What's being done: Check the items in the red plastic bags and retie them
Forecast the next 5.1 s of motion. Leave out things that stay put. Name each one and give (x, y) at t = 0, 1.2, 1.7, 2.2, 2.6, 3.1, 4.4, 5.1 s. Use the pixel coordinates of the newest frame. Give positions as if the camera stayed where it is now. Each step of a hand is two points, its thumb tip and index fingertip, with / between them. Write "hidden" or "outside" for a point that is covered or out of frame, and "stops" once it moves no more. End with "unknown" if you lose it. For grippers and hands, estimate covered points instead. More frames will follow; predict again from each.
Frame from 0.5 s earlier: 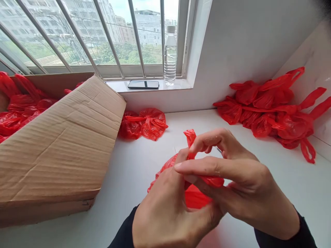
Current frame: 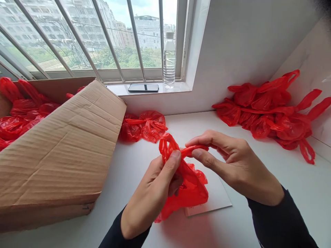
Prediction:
red plastic bag: (185, 187) (179, 177) (168, 172) (165, 168) (162, 171) (163, 174) (168, 178) (168, 182)
left hand: (182, 154)/(183, 174) (174, 155)/(181, 143) (150, 135)/(158, 136) (151, 137)/(150, 149) (137, 141)/(137, 154) (155, 143)/(156, 150) (167, 168)/(175, 154) (157, 154)/(159, 157)
right hand: (193, 156)/(186, 149) (181, 148)/(179, 150) (188, 158)/(188, 162) (175, 164)/(185, 168) (181, 191)/(195, 192) (171, 175)/(174, 172) (166, 229)/(174, 225) (164, 236)/(169, 229)

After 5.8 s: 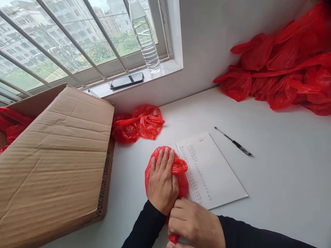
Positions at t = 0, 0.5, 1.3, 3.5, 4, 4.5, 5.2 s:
red plastic bag: (171, 176) (170, 175) (171, 176) (165, 114) stops
red plastic bag: (318, 84) (318, 84) (318, 84) (318, 84) (325, 75) (321, 64) (170, 168)
right hand: outside/(173, 237) (163, 245)/(173, 237) outside/(172, 238) (273, 86)/(276, 79) outside outside (179, 169)/(182, 159)

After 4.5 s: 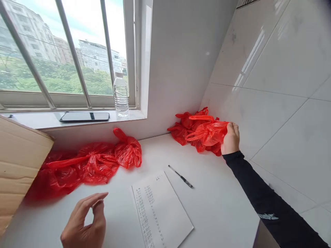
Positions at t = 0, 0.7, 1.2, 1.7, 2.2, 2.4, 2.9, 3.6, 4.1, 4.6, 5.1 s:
red plastic bag: (209, 134) (127, 226) (124, 226) (127, 224) (126, 236) (127, 229) (127, 234) (125, 241) (133, 238) (135, 231) (133, 231)
left hand: (103, 199)/(106, 194) (99, 241)/(105, 237) (77, 245)/(84, 240) outside (83, 246)/outside outside (101, 244)/(105, 231) outside outside/(101, 245) outside outside/(99, 225)
right hand: (231, 122)/(227, 122) (141, 216)/(145, 201) (160, 192)/(158, 192) (163, 189)/(160, 192) (153, 201)/(154, 196) (163, 192)/(167, 184) (143, 216)/(140, 215) (142, 223)/(138, 204) (135, 240)/outside (139, 229)/(136, 207) (137, 233)/(136, 222)

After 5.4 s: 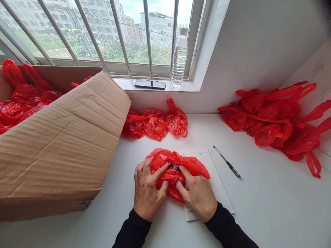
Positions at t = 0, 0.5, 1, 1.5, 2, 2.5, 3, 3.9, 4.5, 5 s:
red plastic bag: (175, 174) (174, 175) (175, 174) (176, 173) (175, 174) (172, 173) (170, 174) (185, 159) (206, 174) (216, 173)
left hand: (162, 177)/(167, 164) (152, 176)/(158, 161) (158, 176)/(166, 173) (158, 174)/(168, 163) (158, 174)/(168, 166) (143, 181)/(148, 188) (145, 180)/(148, 191) (137, 133)/(150, 124) (179, 145)/(180, 159) (203, 159)/(204, 173)
right hand: (179, 180)/(179, 166) (178, 176)/(181, 169) (182, 175)/(177, 169) (185, 176)/(179, 173) (185, 178)/(180, 176) (181, 178)/(176, 176) (181, 177)/(176, 163) (234, 129)/(227, 131) (237, 129)/(226, 126) (228, 138)/(217, 139)

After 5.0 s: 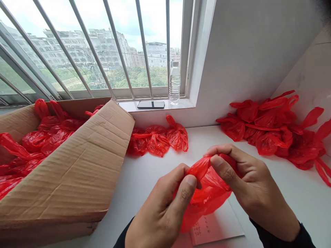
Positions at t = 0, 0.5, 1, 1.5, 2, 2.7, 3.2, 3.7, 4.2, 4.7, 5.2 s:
red plastic bag: (206, 189) (195, 187) (208, 205) (177, 220) (213, 223) (201, 220) (203, 216) (200, 213) (197, 189) (218, 196) (202, 184)
left hand: (195, 178)/(198, 190) (149, 154)/(157, 157) (173, 159)/(174, 169) unknown
right hand: (213, 158)/(206, 158) (251, 138)/(242, 132) (240, 172)/(231, 160) (220, 233)/(208, 218) (202, 182)/(197, 173) (200, 210)/(195, 175) (198, 189)/(184, 167) (202, 165)/(205, 180) (228, 153)/(232, 168) (217, 138)/(226, 145) (209, 144)/(218, 147)

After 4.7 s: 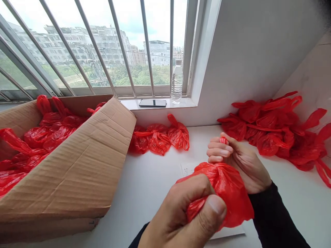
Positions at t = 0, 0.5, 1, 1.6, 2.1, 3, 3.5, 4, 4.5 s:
red plastic bag: (222, 193) (204, 182) (205, 182) (210, 189) (208, 192) (203, 192) (203, 193) (203, 192) (207, 191)
left hand: (219, 206)/(213, 226) (217, 235)/(215, 240) (218, 228)/(220, 239) (203, 180)/(203, 184) (203, 185)/(202, 167) (208, 192)/(206, 171) (209, 192)/(206, 172) (205, 191)/(206, 168) (198, 186)/(199, 170)
right hand: (220, 137)/(229, 144) (211, 142)/(220, 146) (211, 140)/(218, 145) (206, 142)/(209, 154) (199, 157)/(199, 157) (200, 179)/(198, 164) unknown

